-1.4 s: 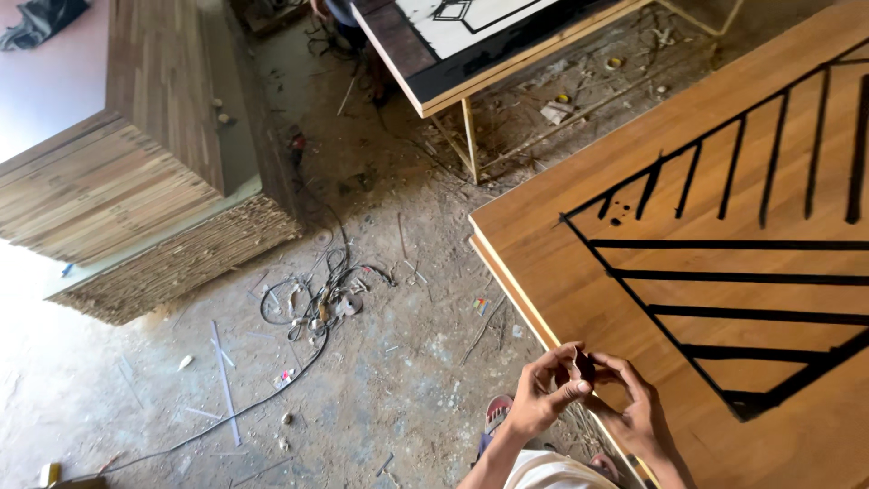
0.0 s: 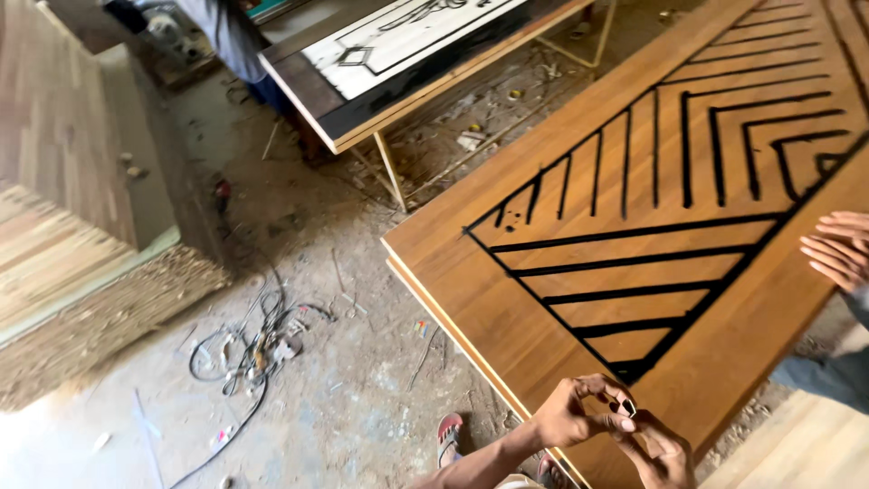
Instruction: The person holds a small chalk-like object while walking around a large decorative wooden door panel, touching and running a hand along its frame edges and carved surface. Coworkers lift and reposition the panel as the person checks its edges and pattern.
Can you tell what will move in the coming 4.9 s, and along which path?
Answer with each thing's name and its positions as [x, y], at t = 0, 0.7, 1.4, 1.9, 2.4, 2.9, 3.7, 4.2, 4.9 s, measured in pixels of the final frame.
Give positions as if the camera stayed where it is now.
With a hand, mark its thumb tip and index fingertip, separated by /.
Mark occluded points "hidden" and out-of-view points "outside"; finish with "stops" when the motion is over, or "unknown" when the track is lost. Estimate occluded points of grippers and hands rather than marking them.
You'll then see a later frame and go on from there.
small folded piece of sandpaper: [625, 407] [473, 371] [463, 371] [482, 370] [554, 398] [610, 421] [652, 444] [654, 440] [529, 381]
left hand: [630, 426]/[624, 411] [466, 379]/[478, 368] [451, 380]/[463, 365] [473, 373]/[486, 360] [555, 401]/[564, 389] [620, 434]/[624, 422] [655, 460]/[656, 458] [652, 466]/[651, 446] [540, 390]/[541, 381]
right hand: [616, 432]/[614, 424] [486, 393]/[484, 376] [476, 389]/[473, 375] [491, 395]/[492, 382] [554, 427]/[551, 410] [605, 450]/[604, 434] [641, 475]/[637, 458] [650, 466]/[645, 437] [543, 409]/[533, 385]

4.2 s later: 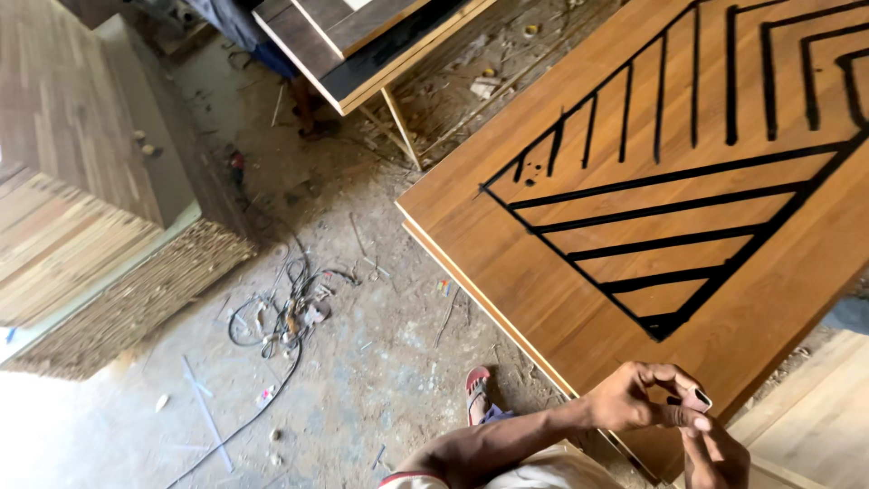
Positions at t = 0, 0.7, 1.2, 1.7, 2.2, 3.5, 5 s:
small folded piece of sandpaper: [695, 399] [558, 343] [428, 327] [350, 314] [330, 235] [269, 116] [318, 27]
left hand: [694, 427]/[693, 406] [570, 353]/[572, 343] [415, 325]/[435, 325] [327, 309]/[352, 307] [317, 222]/[336, 227] [250, 107]/[249, 96] [300, 11]/[310, 10]
right hand: [690, 424]/[684, 395] [573, 370]/[562, 346] [455, 360]/[445, 346] [373, 345]/[372, 334] [345, 261]/[339, 238] [295, 140]/[292, 129] [331, 52]/[331, 40]

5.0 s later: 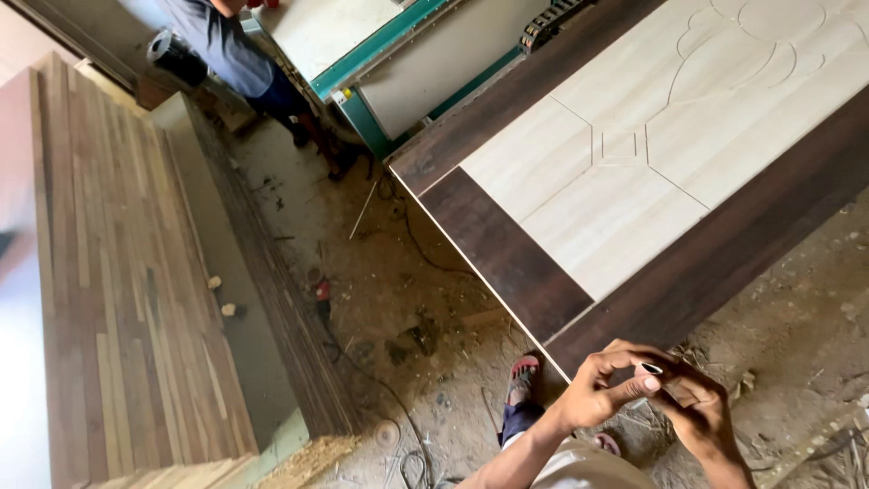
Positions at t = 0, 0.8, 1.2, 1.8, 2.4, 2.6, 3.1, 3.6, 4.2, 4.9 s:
small folded piece of sandpaper: [649, 369] [640, 396] [581, 439] [549, 407] [577, 330] [595, 312] [604, 242] [548, 259] [537, 249] [532, 244]
left hand: [655, 384]/[665, 368] [617, 387]/[637, 392] [570, 451]/[586, 457] [504, 356]/[522, 341] [437, 220]/[480, 223] [475, 215]/[494, 225] [481, 184]/[486, 186] [473, 171]/[478, 167] [465, 175]/[472, 170] [467, 176]/[471, 171]
right hand: [648, 388]/[645, 362] [644, 414]/[648, 407] [592, 461]/[591, 461] [557, 413]/[562, 406] [572, 343]/[574, 328] [591, 330]/[593, 319] [604, 245]/[603, 244] [550, 250]/[552, 253] [539, 238]/[542, 247] [539, 235]/[541, 238]

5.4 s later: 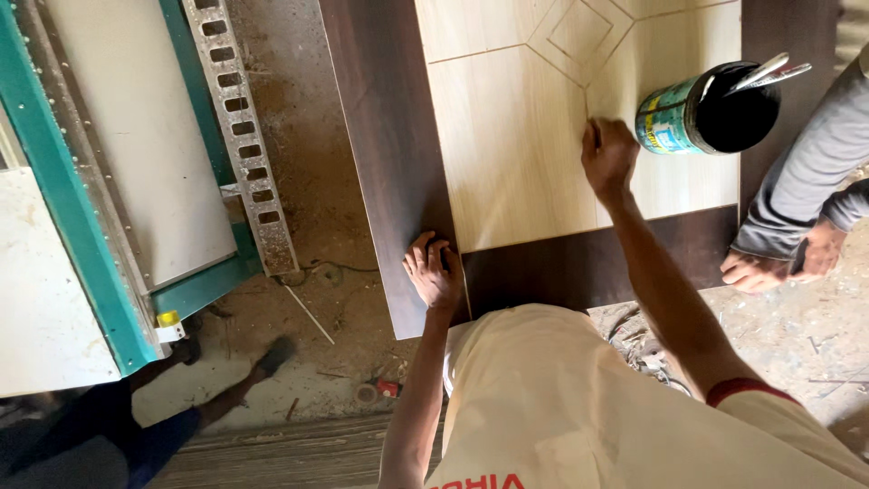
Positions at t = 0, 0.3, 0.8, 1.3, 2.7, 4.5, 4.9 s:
small folded piece of sandpaper: [592, 132] [593, 97] [601, 202] [530, 305] [490, 305] hidden outside
left hand: [447, 248]/[445, 240] [449, 246]/[447, 238] [435, 271]/[431, 257] [431, 366]/[415, 353] [402, 292]/[397, 279] [420, 209]/[405, 190] [412, 186]/[395, 168]
right hand: [585, 115]/[588, 114] [585, 80]/[586, 81] [591, 187]/[596, 190] [519, 304]/[520, 300] [484, 298]/[489, 292] outside outside

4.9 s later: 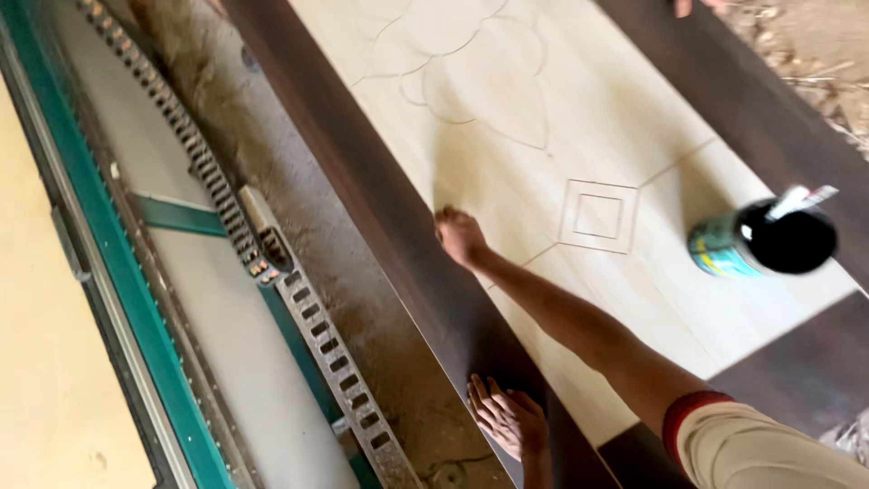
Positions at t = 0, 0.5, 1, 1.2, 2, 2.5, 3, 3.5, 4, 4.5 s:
small folded piece of sandpaper: [441, 219] [541, 350] [605, 425] [608, 431] [486, 305] [433, 172] [381, 73] outside outside outside
left hand: [507, 388]/[485, 378] [522, 386]/[500, 365] [524, 414]/[510, 385] [519, 423]/[508, 394] [374, 208]/[376, 193] [244, 96]/[245, 91] outside outside outside outside
right hand: [439, 221]/[435, 224] [533, 358]/[531, 353] [598, 429]/[597, 415] [597, 436]/[599, 425] [482, 302]/[484, 300] [437, 170]/[437, 171] unknown

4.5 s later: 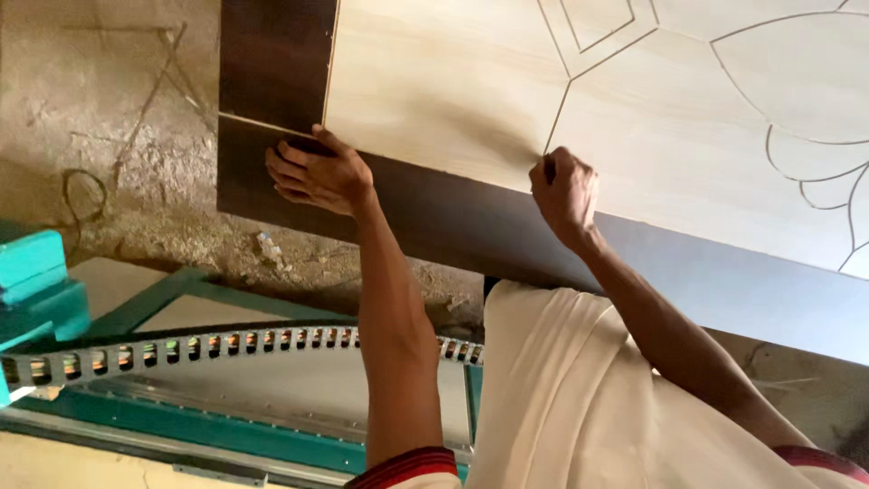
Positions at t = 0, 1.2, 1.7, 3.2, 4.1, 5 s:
small folded piece of sandpaper: [546, 167] outside outside [597, 61] [368, 144] [349, 129]
left hand: [312, 122]/[273, 138] [311, 131]/[279, 146] [317, 132]/[283, 147] [323, 123]/[290, 136] [266, 120]/[272, 135] [265, 122]/[272, 139]
right hand: [542, 158]/[547, 170] outside outside [596, 60]/[591, 58] [366, 145]/[368, 140] [347, 131]/[342, 127]

